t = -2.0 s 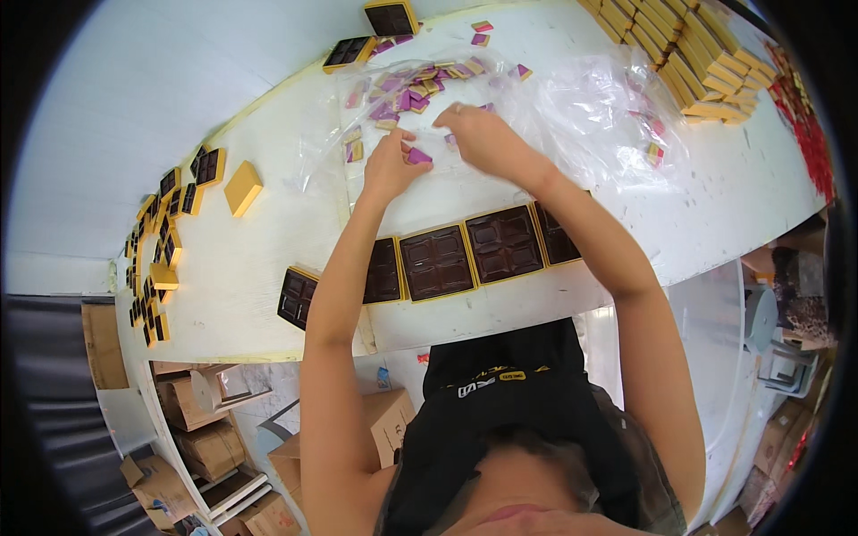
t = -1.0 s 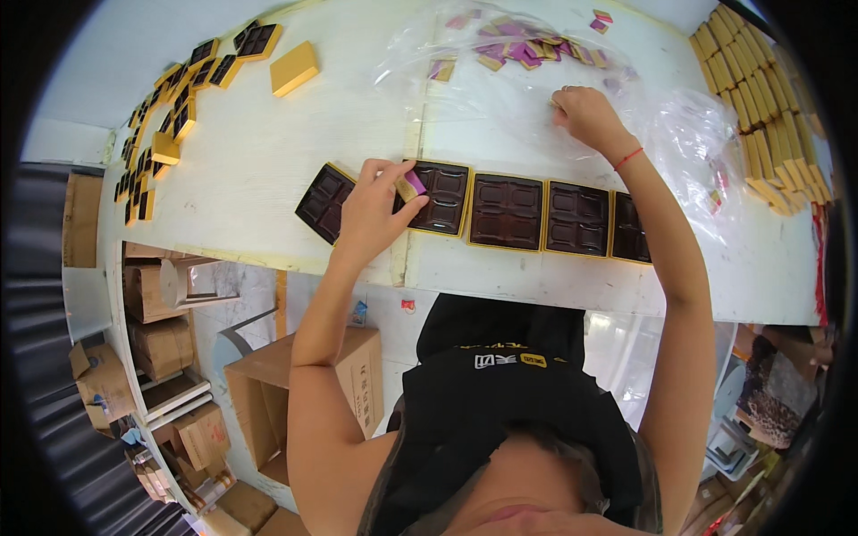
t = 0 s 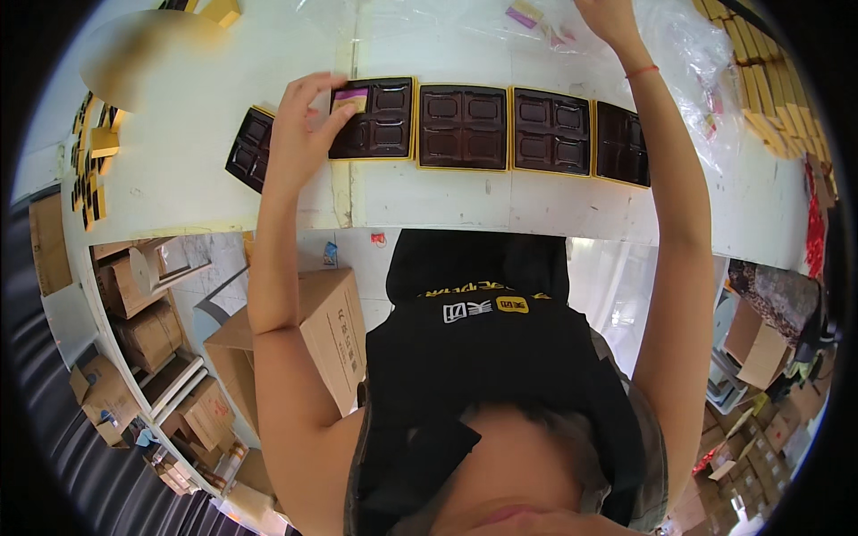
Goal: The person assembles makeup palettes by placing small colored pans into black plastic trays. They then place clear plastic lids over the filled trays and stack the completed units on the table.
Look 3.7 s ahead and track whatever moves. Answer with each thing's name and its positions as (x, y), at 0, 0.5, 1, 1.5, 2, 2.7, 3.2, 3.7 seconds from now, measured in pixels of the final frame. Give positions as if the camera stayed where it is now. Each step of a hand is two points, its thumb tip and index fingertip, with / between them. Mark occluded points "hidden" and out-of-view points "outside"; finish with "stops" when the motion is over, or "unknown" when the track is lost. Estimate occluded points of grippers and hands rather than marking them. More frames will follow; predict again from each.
purple and gold pan: (512, 32) (422, 100) (396, 133) (386, 124) (389, 131) stops
purple and gold pan: hidden hidden hidden hidden hidden outside outside (414, 85)
purple and gold pan: hidden hidden hidden hidden hidden hidden outside (489, 117)
left hand: (350, 104)/(342, 76) (348, 101)/(347, 82) (366, 137)/(375, 105) (345, 128)/(332, 104) (377, 158)/(356, 104) outside outside (427, 96)/(435, 61)
right hand: outside (431, 100)/(413, 80) (425, 126)/(405, 132) (400, 121)/(388, 110) (401, 150)/(393, 146) outside outside (503, 108)/(494, 104)

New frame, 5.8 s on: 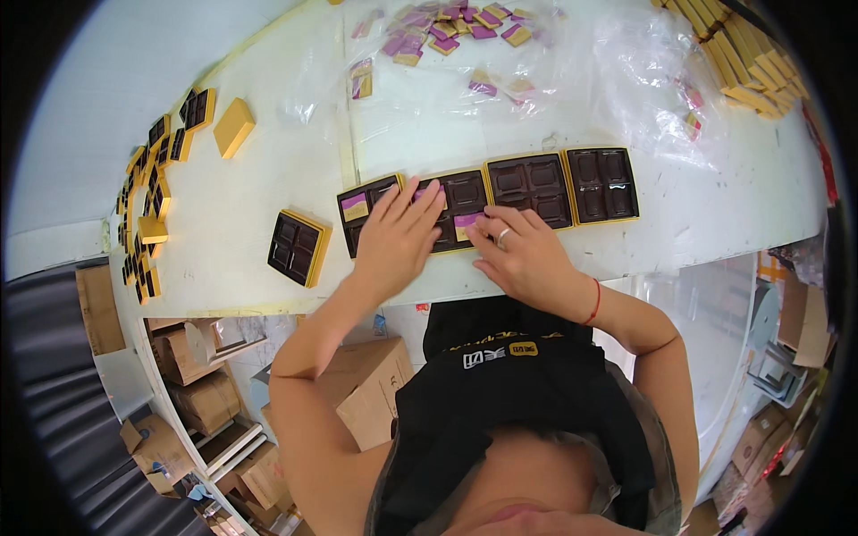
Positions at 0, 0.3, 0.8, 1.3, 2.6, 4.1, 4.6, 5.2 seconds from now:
purple and gold pan: hidden hidden (400, 57) (411, 63) (514, 181) hidden (541, 183) (541, 183)
purple and gold pan: hidden hidden (436, 40) (573, 199) (545, 211) (571, 214) stops
purple and gold pan: hidden hidden hidden hidden hidden (589, 157) (582, 150) (602, 203)
purple and gold pan: hidden hidden hidden hidden hidden (634, 187) (623, 224) (651, 203)
left hand: (431, 230)/(439, 195) (419, 106)/(422, 91) (412, 66)/(397, 54) (416, 66)/(404, 59) (516, 235)/(504, 178) (564, 156)/(585, 151) (571, 148)/(573, 138) (588, 199)/(600, 185)
right hand: (482, 264)/(474, 234) (462, 63)/(449, 57) (437, 60)/(442, 48) (586, 207)/(570, 191) (562, 231)/(547, 206) (631, 191)/(619, 168) (618, 229)/(623, 208) (640, 211)/(654, 190)

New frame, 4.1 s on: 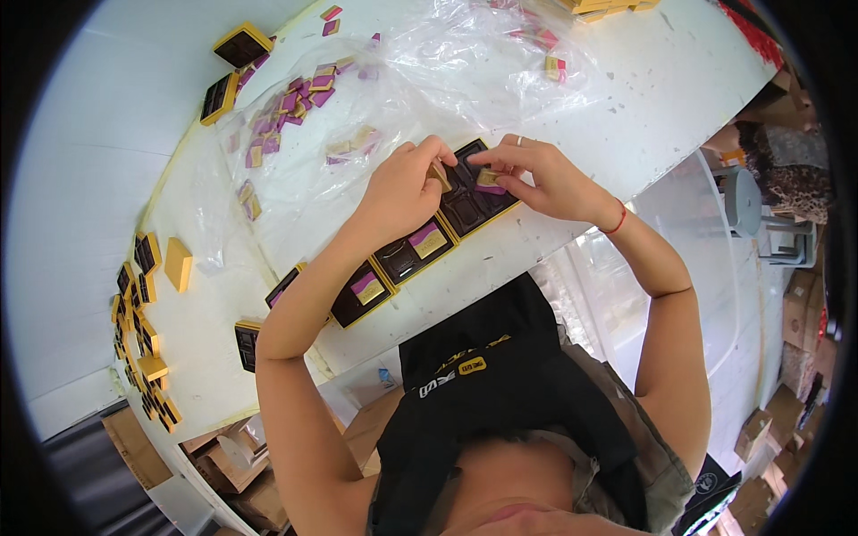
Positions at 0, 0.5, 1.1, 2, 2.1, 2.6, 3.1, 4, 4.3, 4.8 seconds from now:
purple and gold pan: (440, 174) (430, 172) (467, 214) (462, 219) (460, 210) (459, 198) (480, 222) stops
purple and gold pan: (491, 181) (494, 225) (525, 183) (486, 174) (489, 175) stops
clear plastic bag: (496, 60) (496, 60) (496, 60) (496, 60) (496, 60) (496, 60) (496, 60) (471, 61) (460, 49) outside
left hand: (424, 183)/(442, 166) (427, 172)/(425, 161) (458, 214)/(467, 192) (452, 208)/(456, 194) (455, 204)/(453, 198) (450, 207)/(453, 179) (465, 237)/(463, 218) outside/(423, 7) outside unknown
right hand: (504, 179)/(478, 166) (504, 225)/(501, 202) (531, 191)/(534, 163) (495, 171)/(486, 164) (498, 172)/(490, 167) (503, 182)/(490, 171) (500, 241)/(495, 186) (548, 31)/(535, 29) (541, 17)/(525, 17) (563, 2)/(527, 9)

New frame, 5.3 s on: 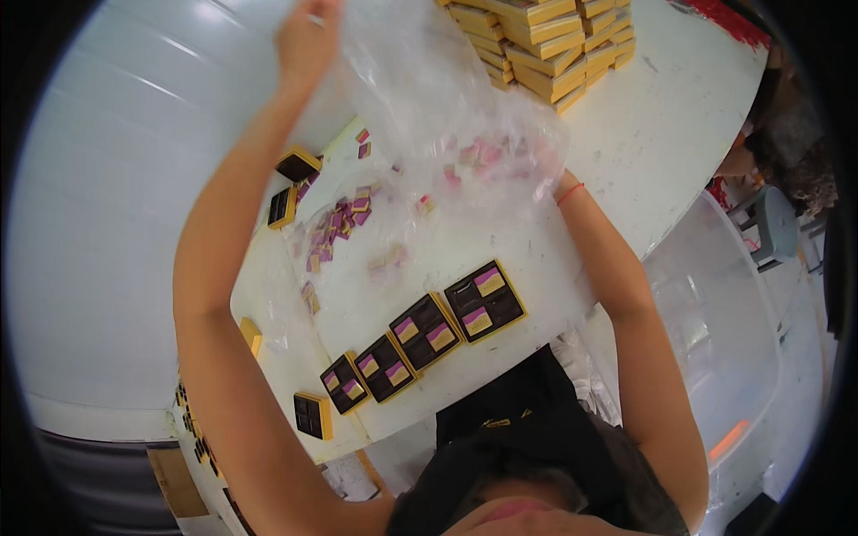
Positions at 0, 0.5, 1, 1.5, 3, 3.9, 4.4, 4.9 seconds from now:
clear plastic bag: (436, 107) (409, 101) (386, 97) stops
pink and gold pan: hidden (441, 188) (450, 183) (415, 229) (468, 280) (473, 297) (465, 300) (465, 300)
pink and gold pan: hidden (509, 177) (480, 159) (472, 174) (497, 307) stops
pink and gold pan: hidden hidden hidden (441, 188) (441, 188) (441, 188) (441, 188) (428, 242)
pink and gold pan: hidden (478, 175) (478, 175) (478, 175) (478, 175) (478, 175) (478, 175) (498, 171)
left hand: (336, 5)/(330, 7) (255, 10)/(244, 13) (440, 183)/(438, 170) (420, 241)/(412, 214) (458, 284)/(452, 274) (475, 330)/(473, 300) (458, 222)/(457, 203) (425, 248)/(422, 233)
right hand: (509, 120)/(481, 122) (512, 186)/(518, 165) (483, 157)/(483, 155) (484, 155)/(477, 162) (513, 299)/(506, 298) (526, 330)/(509, 309) (499, 222)/(496, 197) (501, 180)/(501, 167)

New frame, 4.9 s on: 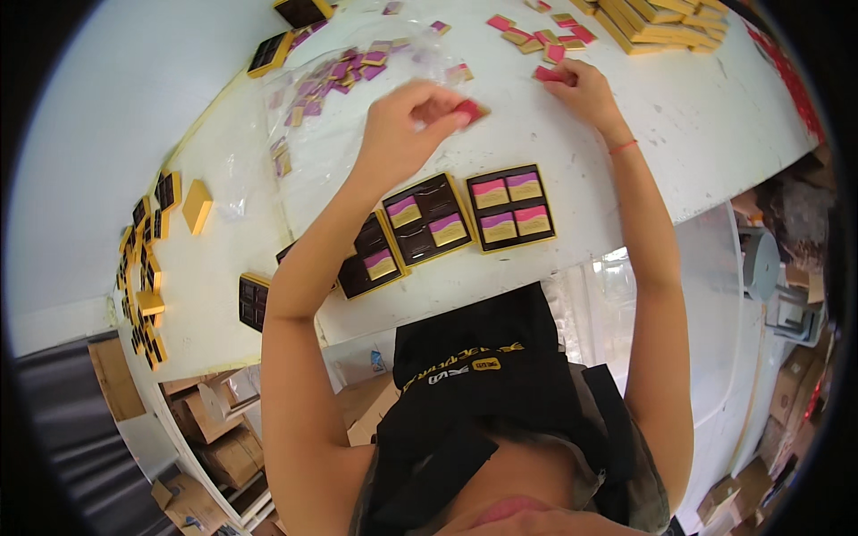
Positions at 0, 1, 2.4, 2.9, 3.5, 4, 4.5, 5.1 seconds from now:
pink and gold pan: (468, 113) (422, 242) (426, 246) (419, 251) stops
pink and gold pan: (550, 75) (442, 183) (436, 204) stops
pink and gold pan: hidden hidden hidden (524, 43) (433, 119) (350, 271) (366, 275) (353, 281)
pink and gold pan: hidden hidden (539, 52) (556, 61) (566, 52) (346, 248) (357, 240) (362, 241)
pink and gold pan: hidden hidden hidden hidden hidden (487, 68) (487, 68) (539, 61)
left hand: (462, 118)/(463, 101) (430, 261)/(422, 228) (437, 278)/(427, 237) (523, 45)/(512, 29) (440, 139)/(436, 85) (375, 271)/(348, 257) (395, 291)/(363, 267) (346, 309)/(340, 306)
right hand: (548, 85)/(551, 73) (459, 180)/(438, 163) (474, 182)/(461, 175) (558, 60)/(557, 51) (571, 55)/(568, 48) (378, 235)/(357, 221) (390, 238)/(370, 235) (540, 69)/(537, 57)

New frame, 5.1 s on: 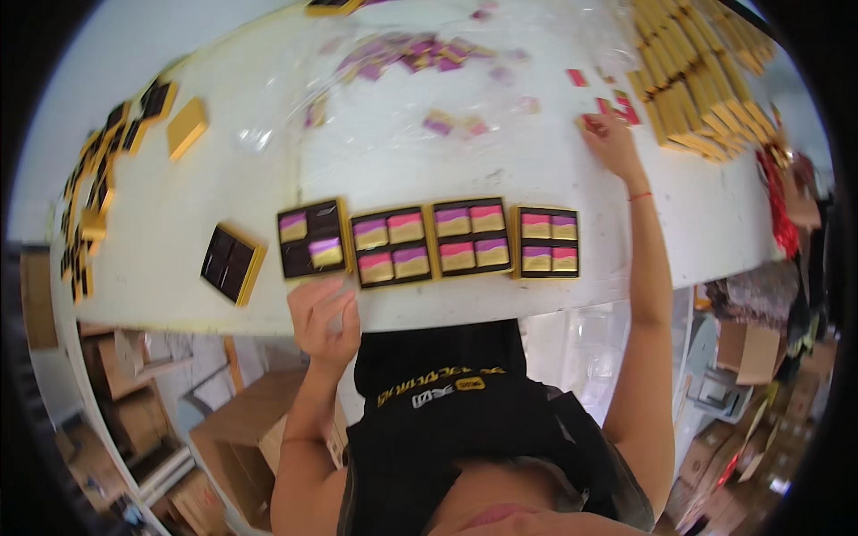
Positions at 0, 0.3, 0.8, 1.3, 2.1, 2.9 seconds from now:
pink and gold pan: (591, 123) (438, 167) (327, 220) (342, 223) (339, 228) hidden
pink and gold pan: hidden (604, 108) (604, 108) (604, 108) (599, 113) (307, 261)
left hand: (348, 297)/(346, 293) (323, 276)/(297, 253) (349, 276)/(336, 247) (364, 270)/(339, 226) (308, 290)/(290, 269) (323, 291)/(302, 277)
right hand: (586, 129)/(587, 117) (459, 158)/(446, 146) (340, 216)/(332, 209) (371, 257)/(348, 232) (606, 121)/(607, 113) (311, 266)/(305, 258)

